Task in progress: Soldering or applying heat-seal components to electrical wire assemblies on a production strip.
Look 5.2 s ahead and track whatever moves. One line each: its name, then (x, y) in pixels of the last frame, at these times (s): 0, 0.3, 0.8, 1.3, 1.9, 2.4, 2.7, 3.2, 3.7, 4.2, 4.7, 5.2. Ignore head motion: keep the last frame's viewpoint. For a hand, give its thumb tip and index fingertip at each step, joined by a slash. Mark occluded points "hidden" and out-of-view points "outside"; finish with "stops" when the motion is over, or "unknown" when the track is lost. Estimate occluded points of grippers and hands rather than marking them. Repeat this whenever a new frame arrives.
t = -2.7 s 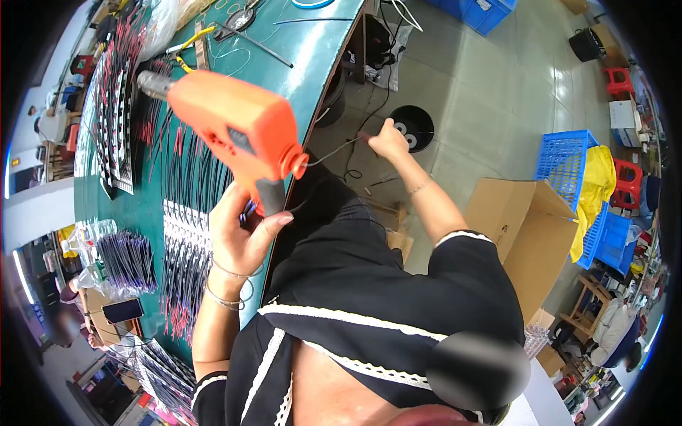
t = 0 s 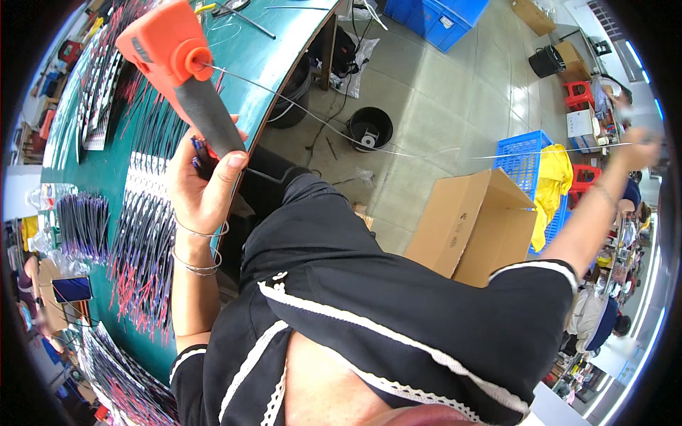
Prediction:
orange soldering gun: (173, 59) (243, 64) (307, 104) (213, 79) (174, 63) (166, 50) (170, 62) (163, 93) (177, 136) (176, 145) (177, 157) (180, 142)
small bunch of black wires with blue tips: (201, 158) (252, 160) (270, 194) (107, 351) (127, 333) (82, 193) (132, 197) (122, 196) (135, 195) (137, 191) stops
left hand: (241, 152)/(227, 120) (290, 164)/(267, 138) (311, 197)/(293, 160) (100, 340)/(97, 335) (127, 327)/(128, 320) (85, 205)/(81, 201) (137, 198)/(133, 198) (125, 196)/(122, 196) (138, 199)/(136, 203) stops
right hand: (643, 127)/(647, 133) (465, 166)/(468, 151) (296, 156)/(269, 116) (213, 112)/(195, 94) (181, 85)/(167, 86) (169, 57)/(159, 69) (173, 69)/(165, 81) (161, 119)/(164, 110) (178, 161)/(182, 156) (177, 170)/(185, 167) (180, 185)/(181, 169) (179, 173)/(186, 162)

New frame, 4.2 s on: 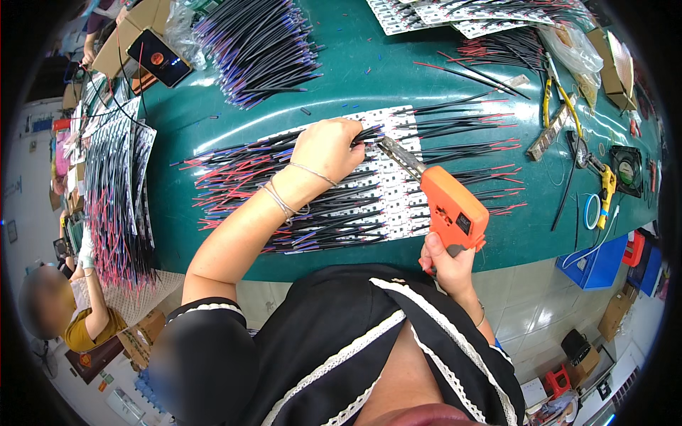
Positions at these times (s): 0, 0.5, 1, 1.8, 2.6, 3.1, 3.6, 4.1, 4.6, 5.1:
orange soldering gun: (453, 210) (439, 213) (457, 215) (443, 216) (447, 216) (468, 206) (457, 199) (443, 198) (438, 199) (455, 203)
small bunch of black wires with blue tips: (365, 134) (368, 134) (370, 133) (371, 135) (370, 134) (349, 111) (357, 118) (359, 121) stops
left hand: (362, 143)/(351, 140) (363, 144)/(353, 140) (362, 143)/(355, 139) (363, 146)/(356, 141) (364, 145)/(358, 139) (356, 120)/(349, 111) (359, 126)/(352, 120) stops
right hand: (430, 232)/(431, 228) (415, 238)/(426, 219) (429, 239)/(436, 222) (419, 239)/(425, 233) (423, 237)/(426, 230) (440, 229)/(441, 214) (432, 223)/(431, 211) (419, 224)/(422, 220) (413, 223)/(418, 217) (429, 227)/(430, 215)

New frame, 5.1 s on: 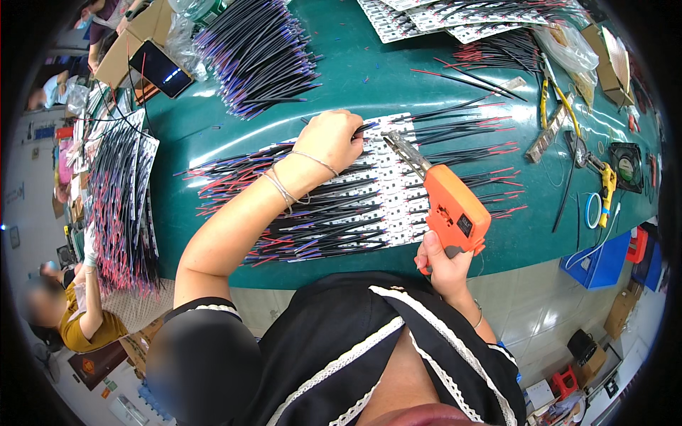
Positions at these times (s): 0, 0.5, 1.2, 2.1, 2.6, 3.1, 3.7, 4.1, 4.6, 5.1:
orange soldering gun: (455, 208) (445, 207) (461, 205) (486, 189) (453, 189) (440, 189) (432, 196) (443, 195) (436, 197) (446, 198)
small bunch of black wires with blue tips: (362, 129) (362, 130) (367, 128) (351, 98) (356, 121) stops
left hand: (360, 136)/(352, 132) (360, 139)/(354, 135) (360, 139)/(354, 136) (355, 109)/(357, 101) (357, 126)/(353, 119) stops
right hand: (429, 232)/(431, 220) (422, 230)/(423, 227) (435, 230)/(434, 216) (459, 208)/(459, 186) (430, 214)/(429, 209) (417, 213)/(418, 214) (405, 220)/(412, 209) (417, 220)/(420, 216) (412, 221)/(414, 219) (418, 220)/(420, 216)

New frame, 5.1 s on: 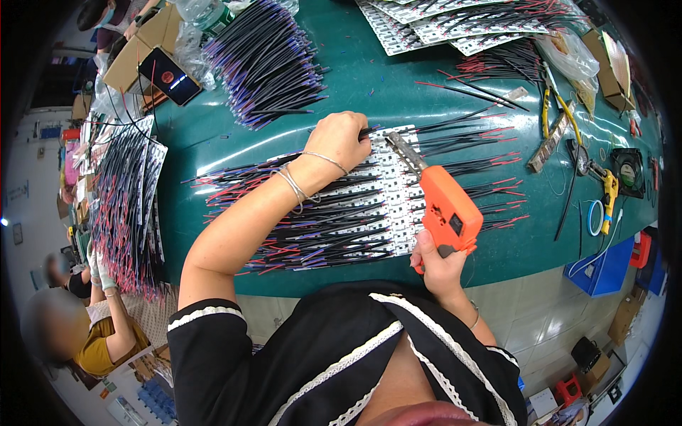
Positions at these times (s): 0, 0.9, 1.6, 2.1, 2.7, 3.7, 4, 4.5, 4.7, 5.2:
orange soldering gun: (449, 209) (436, 206) (517, 214) (575, 222) (547, 365) (486, 359) (484, 360) (488, 350) stops
small bunch of black wires with blue tips: (367, 131) (365, 134) (363, 132) (357, 120) (418, 90) (423, 108) (422, 110) (422, 110) (426, 113) (432, 116)
long thin black rod: (569, 200) (569, 200) (569, 200) (572, 184) (527, 296) (451, 284) (452, 285) (455, 272) (451, 256) (451, 259)
left hand: (365, 138)/(358, 132) (365, 138)/(357, 134) (363, 138)/(355, 133) (363, 127)/(351, 124) (416, 100)/(408, 100) (431, 118)/(417, 129) (429, 117)/(418, 131) (427, 120)/(416, 131) (431, 126)/(417, 136) (437, 129)/(423, 138)
right hand: (422, 230)/(424, 226) (411, 229)/(416, 225) (484, 233)/(492, 208) (559, 231)/(579, 233) (536, 340)/(552, 343) (470, 340)/(479, 338) (469, 337)/(478, 337) (471, 330)/(489, 331) (466, 322)/(487, 323) (470, 327)/(489, 327)

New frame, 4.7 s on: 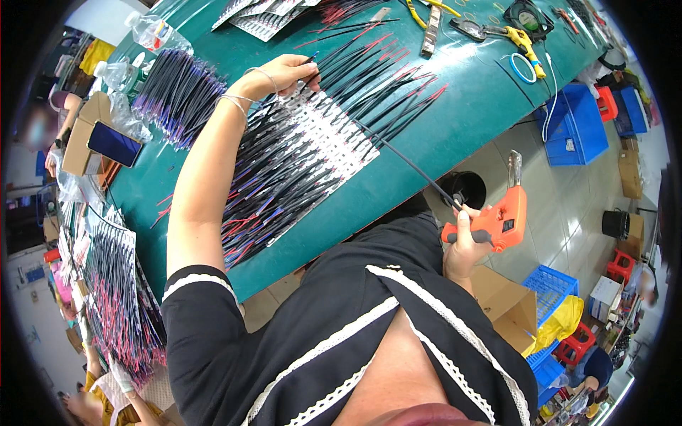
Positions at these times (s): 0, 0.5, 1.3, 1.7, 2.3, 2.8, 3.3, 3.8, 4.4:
orange soldering gun: (501, 220) (507, 226) (490, 184) (409, 184) (515, 148) (531, 114) (535, 120) (508, 110) (494, 124)
small bunch of black wires with blue tips: (309, 61) (316, 61) (331, 60) (261, 98) (428, 157) (269, 130) (250, 146) (274, 176) (291, 159)
long thin black rod: (403, 159) (407, 164) (385, 130) (341, 162) (431, 101) (475, 66) (471, 75) (459, 80) (459, 80)
left hand: (318, 67)/(314, 82) (324, 67)/(320, 82) (338, 65)/(338, 82) (271, 101)/(274, 113) (440, 158)/(457, 186) (235, 120)/(246, 112) (219, 127)/(231, 122) (254, 137)/(281, 140) (297, 169)/(299, 152)
right hand: (464, 215)/(486, 205) (471, 219)/(492, 210) (452, 181)/(471, 170) (387, 213)/(409, 181) (473, 153)/(491, 136) (498, 109)/(515, 100) (505, 120)/(516, 106) (485, 125)/(484, 101) (470, 144)/(468, 115)

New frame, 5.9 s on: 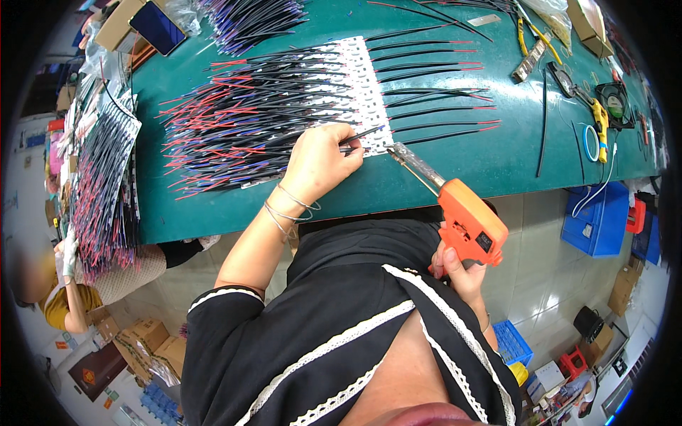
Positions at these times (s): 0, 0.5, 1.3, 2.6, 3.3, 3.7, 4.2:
orange soldering gun: (470, 222) (456, 218) (461, 226) (460, 228) (451, 226) (475, 225) (481, 213)
small bunch of black wires with blue tips: (357, 136) (362, 139) (367, 137) (369, 138) (370, 141) (370, 140) (367, 114)
left hand: (358, 149)/(351, 142) (359, 151)/(354, 145) (361, 150)/(353, 146) (360, 150)/(352, 146) (360, 152)/(354, 148) (360, 152)/(354, 147) (352, 127)/(359, 120)
right hand: (447, 251)/(447, 224) (433, 246)/(435, 234) (432, 252)/(436, 242) (432, 252)/(439, 228) (427, 250)/(430, 238) (448, 246)/(451, 224) (451, 236)/(454, 210)

